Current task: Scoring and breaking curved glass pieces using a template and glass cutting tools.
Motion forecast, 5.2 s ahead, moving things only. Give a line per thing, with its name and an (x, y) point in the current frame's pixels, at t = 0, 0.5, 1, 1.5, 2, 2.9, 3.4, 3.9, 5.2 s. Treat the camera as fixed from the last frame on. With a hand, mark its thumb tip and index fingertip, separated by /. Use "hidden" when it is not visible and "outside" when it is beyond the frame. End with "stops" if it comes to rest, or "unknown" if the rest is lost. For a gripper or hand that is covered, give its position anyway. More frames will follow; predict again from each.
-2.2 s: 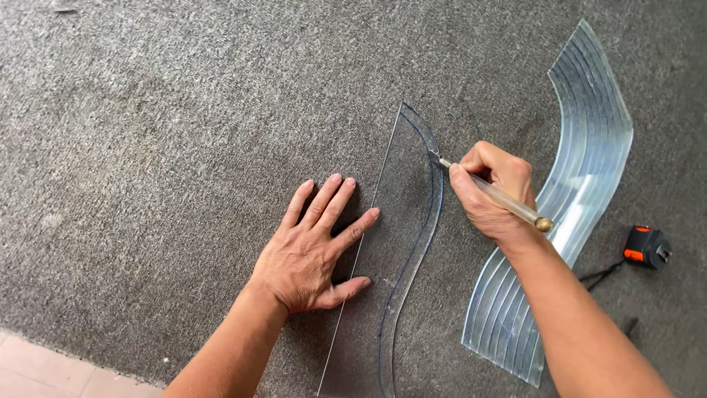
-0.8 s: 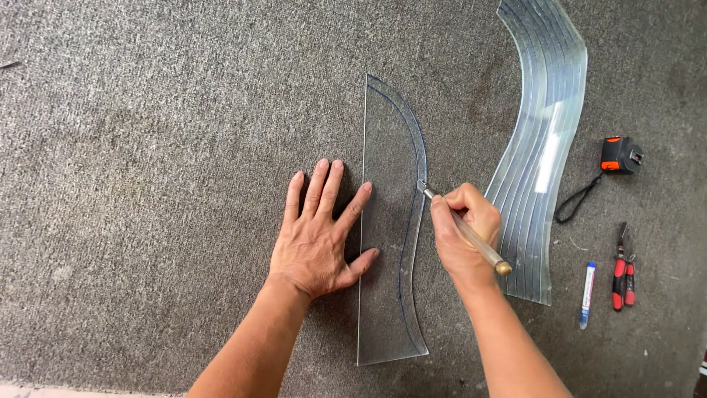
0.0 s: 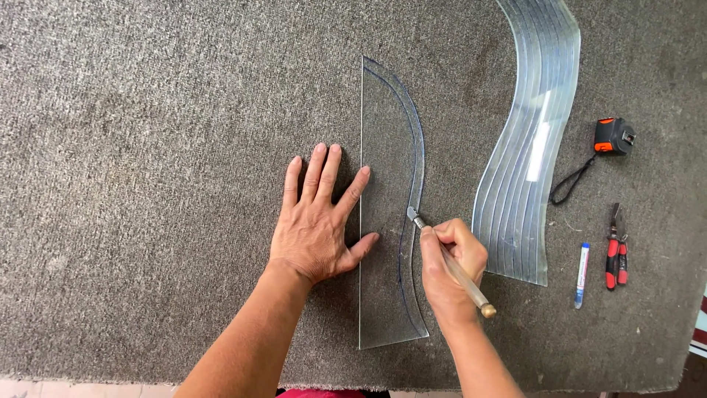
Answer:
glass cutter with brass end: (452, 263) (445, 299) (445, 331) (458, 356) (472, 374) (583, 243) hidden hidden (555, 218)
clear glass piece with wavy edge: (388, 210) (388, 209) (388, 209) (388, 208) (385, 201) (358, 200) (387, 190) (417, 181) (375, 183)
red-handled pliers: (615, 249) (615, 249) (615, 249) (615, 249) (615, 249) (615, 249) hidden hidden (421, 295)
left hand: (378, 237)/(366, 167) (376, 241)/(366, 171) (377, 244)/(368, 173) (381, 242)/(371, 173) (385, 236)/(375, 166) (353, 306)/(349, 310) unknown
right hand: (426, 229)/(432, 251) (419, 262)/(426, 282) (418, 295)/(430, 314) (428, 324)/(444, 341) (444, 348)/(464, 357) (600, 262)/(608, 257) unknown

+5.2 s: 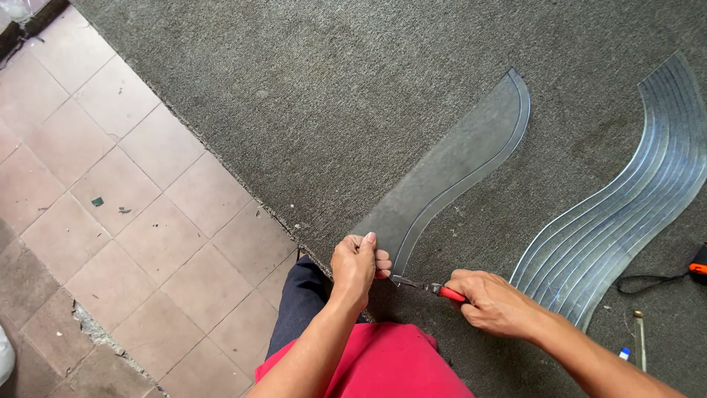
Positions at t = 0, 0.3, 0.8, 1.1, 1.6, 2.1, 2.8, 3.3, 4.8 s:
clear glass piece with wavy edge: (444, 179) (445, 180) (443, 182) (440, 185) (457, 207) (540, 195) stops
narrow curved glass strip: hidden hidden hidden (448, 200) (472, 223) (497, 197) (551, 195) (560, 198) (563, 211)
red-handled pliers: (433, 289) (433, 288) (430, 285) (428, 287) (470, 334) (451, 316) (561, 383) outside (672, 397)
left hand: (370, 233)/(373, 246) (371, 234)/(373, 247) (369, 236)/(371, 248) (361, 238)/(365, 250) (395, 270)/(371, 270) (497, 239)/(490, 225) (541, 221)/(556, 188) (560, 229)/(564, 195) (537, 211)/(549, 190)
right hand: (466, 303)/(465, 302) (463, 298)/(456, 295) (463, 294)/(455, 293) (461, 304)/(457, 300) (521, 363)/(513, 355) (482, 338)/(484, 341) outside outside outside

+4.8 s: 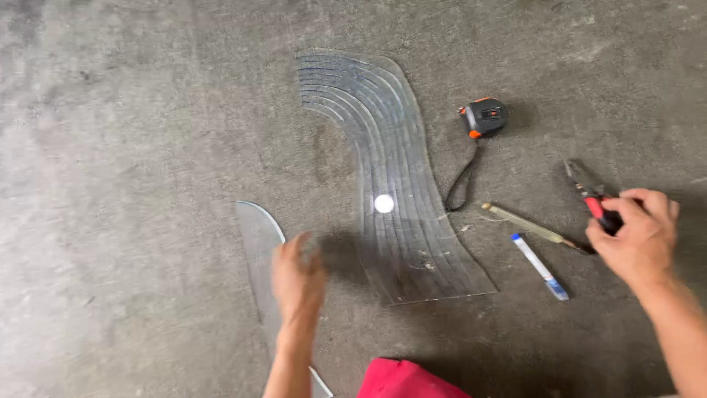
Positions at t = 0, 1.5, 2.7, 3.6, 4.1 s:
red-handled pliers: (591, 199) (572, 206) stops
white and blue marker pen: (539, 265) (384, 369) (188, 252) stops
blue marker cap: (557, 290) hidden (107, 274) (106, 272) (100, 271)
right hand: (597, 220)/(610, 213) (344, 379)/(345, 377) (174, 238)/(175, 236) (172, 241)/(176, 241) (179, 238)/(182, 239)

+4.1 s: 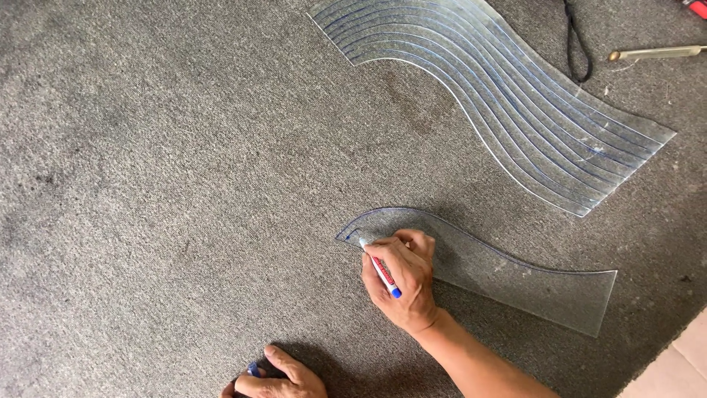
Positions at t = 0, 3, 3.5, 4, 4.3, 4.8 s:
white and blue marker pen: (381, 269) (585, 312) (650, 344) (696, 342) outside outside
blue marker cap: (253, 369) hidden hidden hidden (579, 289) (626, 252)
right hand: (361, 257)/(367, 254) (570, 295)/(586, 291) (647, 320)/(660, 324) (696, 351)/(699, 340) outside outside

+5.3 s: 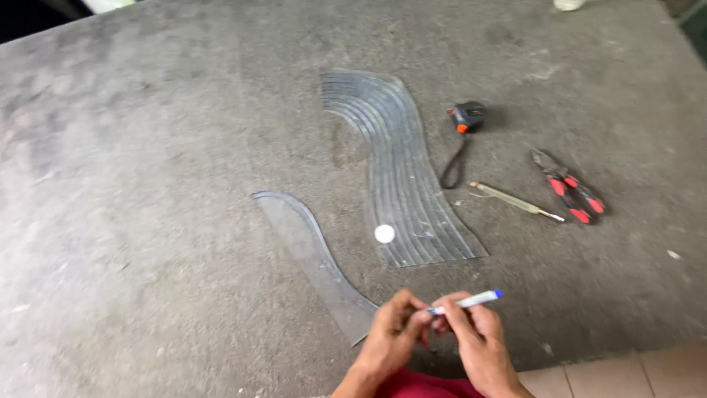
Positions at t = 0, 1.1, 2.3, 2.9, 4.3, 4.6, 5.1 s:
glass cutter with brass end: (515, 201) (536, 200) outside outside hidden (546, 242) (495, 246)
clear glass piece with wavy edge: (318, 265) (327, 256) hidden hidden (358, 232) stops
white and blue marker pen: (464, 303) (539, 199) stops
blue marker cap: (429, 313) (556, 213) stops
left hand: (430, 311)/(426, 311) (335, 274)/(307, 272) unknown
right hand: (445, 304)/(435, 311) (530, 213)/(539, 208) outside outside unknown

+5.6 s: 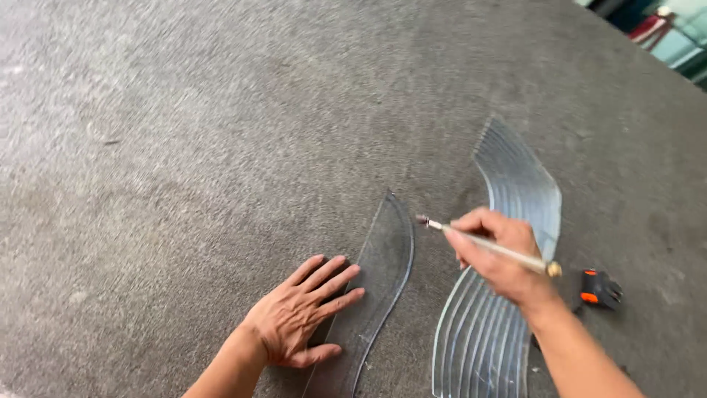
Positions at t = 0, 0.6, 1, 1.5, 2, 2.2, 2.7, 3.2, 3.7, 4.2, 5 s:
glass cutter with brass end: (492, 247) (446, 202) (435, 202) (434, 199) (431, 201) (436, 207) (432, 209) (436, 212) (440, 223) (445, 235) (438, 266)
left hand: (339, 351)/(360, 284) (335, 352)/(358, 282) (336, 352)/(357, 281) (338, 352)/(356, 280) (339, 352)/(357, 282) (339, 354)/(358, 282) (338, 353)/(355, 283) (339, 353)/(357, 282) (340, 350)/(358, 280) (344, 346)/(358, 279) (169, 226)/(117, 188)
right hand: (451, 235)/(452, 235) (407, 199)/(415, 202) (401, 199)/(413, 202) (399, 196)/(413, 197) (399, 198)/(414, 196) (402, 201)/(416, 202) (399, 202)/(415, 204) (403, 206)/(419, 207) (408, 212)/(426, 215) (414, 219)/(426, 228) (413, 239)/(419, 251)

